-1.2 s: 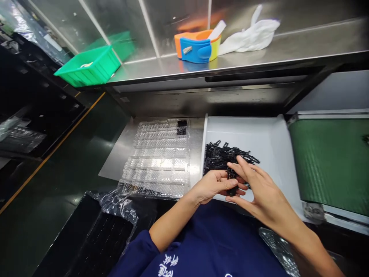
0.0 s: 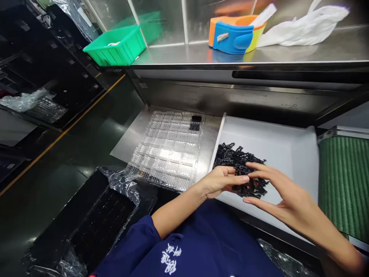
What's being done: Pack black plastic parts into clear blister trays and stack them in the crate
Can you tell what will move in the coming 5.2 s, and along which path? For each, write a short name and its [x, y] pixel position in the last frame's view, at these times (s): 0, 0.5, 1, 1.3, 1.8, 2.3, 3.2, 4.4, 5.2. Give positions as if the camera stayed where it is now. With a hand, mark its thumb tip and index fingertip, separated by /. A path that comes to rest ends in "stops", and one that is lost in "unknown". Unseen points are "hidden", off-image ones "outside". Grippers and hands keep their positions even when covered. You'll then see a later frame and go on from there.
stack of black plastic parts: [244, 182] [240, 179] [269, 192] [282, 198] [297, 188] [283, 198] [274, 193] [258, 182] [276, 190]
left hand: [251, 178]/[251, 177] [242, 175]/[252, 178] [288, 198]/[285, 196] [311, 206]/[296, 203] [328, 196]/[307, 194] [306, 203]/[291, 201] [298, 201]/[292, 197] [271, 182]/[274, 182] [297, 194]/[294, 192]
right hand: [248, 197]/[248, 175] [238, 190]/[246, 164] [268, 205]/[283, 177] [293, 208]/[303, 183] outside/[368, 205] [296, 201]/[295, 189] [283, 207]/[295, 174] unknown

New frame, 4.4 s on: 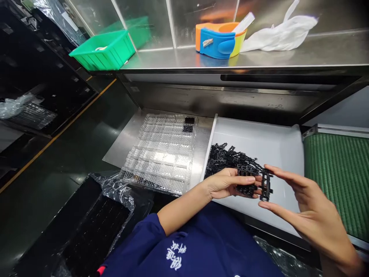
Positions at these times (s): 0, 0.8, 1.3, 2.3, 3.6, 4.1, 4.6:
stack of black plastic parts: [247, 181] [264, 188] [255, 197] [251, 190] [257, 183] [269, 175] [263, 177]
black plastic part: hidden outside [264, 191] hidden hidden hidden hidden
left hand: [258, 181]/[261, 180] [282, 191]/[280, 189] [269, 204]/[269, 200] [261, 192]/[270, 190] [272, 200]/[266, 189] unknown

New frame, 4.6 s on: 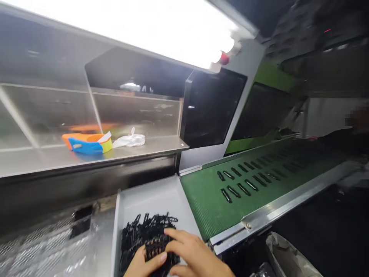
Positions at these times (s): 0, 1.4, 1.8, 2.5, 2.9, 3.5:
stack of black plastic parts: [157, 248] outside outside [64, 264] [63, 259] [65, 256]
left hand: [169, 246]/[167, 239] outside outside outside outside [72, 265]/[77, 249]
right hand: [169, 275]/[163, 249] outside outside/[70, 272] [68, 266]/[82, 240] [67, 275]/[72, 260] [77, 255]/[80, 247]

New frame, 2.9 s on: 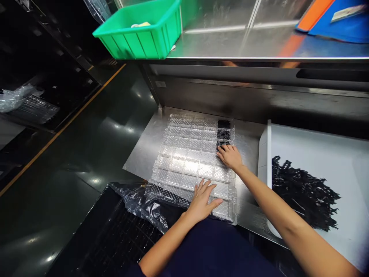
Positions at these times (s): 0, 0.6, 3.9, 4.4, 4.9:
stack of black plastic parts: [223, 147] [225, 146] hidden [236, 147] [236, 147]
left hand: [223, 200]/[217, 185] [226, 154]/[224, 145] unknown
right hand: [217, 154]/[218, 148] [220, 148]/[221, 144] unknown

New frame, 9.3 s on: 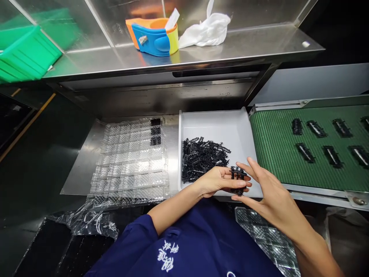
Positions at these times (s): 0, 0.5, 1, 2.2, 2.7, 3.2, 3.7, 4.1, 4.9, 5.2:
stack of black plastic parts: [238, 181] [232, 187] [236, 189] [233, 182] [231, 176] [230, 173] [234, 180] [235, 176] [237, 180] [238, 180]
black plastic part: [306, 153] [306, 153] [306, 153] [306, 153] [306, 153] [293, 147] [246, 177] hidden hidden hidden
left hand: [249, 185]/[248, 180] [240, 191]/[245, 188] [245, 196]/[249, 191] [245, 186]/[246, 185] [242, 181]/[244, 179] [242, 174]/[240, 172] [247, 185]/[242, 182] [249, 178]/[244, 180] [251, 179]/[245, 180] [249, 184]/[249, 180]
right hand: [236, 192]/[248, 158] [230, 197]/[244, 164] [235, 199]/[247, 167] [230, 192]/[238, 159] [230, 187]/[239, 154] [294, 147]/[294, 149] [249, 180]/[242, 179] [231, 199]/[239, 160] [246, 194]/[257, 160] [250, 193]/[271, 161]

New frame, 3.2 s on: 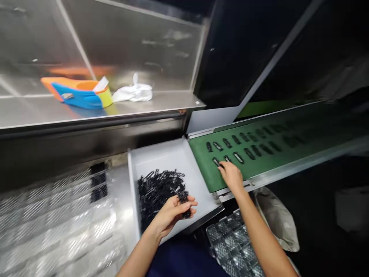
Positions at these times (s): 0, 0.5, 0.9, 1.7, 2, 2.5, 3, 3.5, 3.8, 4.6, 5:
stack of black plastic parts: [184, 205] [189, 210] [189, 206] [190, 209] [191, 209] [189, 204] [184, 196] [182, 191] [190, 203] [188, 201] [187, 192]
black plastic part: [218, 163] [195, 204] hidden hidden hidden hidden hidden hidden hidden hidden hidden
black plastic part: [209, 147] [209, 147] [209, 147] [209, 147] [209, 147] [209, 147] [204, 152] [189, 189] [204, 203] hidden hidden
black plastic part: [218, 145] [218, 145] [218, 145] [218, 145] [218, 145] [218, 145] [218, 145] [218, 145] [218, 145] [218, 145] [210, 150]
left hand: [192, 202]/[192, 198] [197, 212]/[196, 208] [197, 204]/[196, 206] [198, 205]/[197, 205] [197, 211]/[200, 204] [195, 208]/[200, 200] [189, 194]/[192, 192] [187, 188]/[186, 191] [198, 204]/[199, 199] [195, 203]/[199, 197] [193, 190]/[196, 188]
right hand: [218, 163]/[220, 163] [199, 205]/[194, 206] [191, 232]/[188, 189] [201, 220]/[199, 184] [202, 218]/[205, 183] [196, 212]/[195, 181] [201, 151]/[206, 151] [190, 199]/[185, 191] [203, 214]/[202, 191] [195, 211]/[195, 179] [209, 148]/[211, 150]

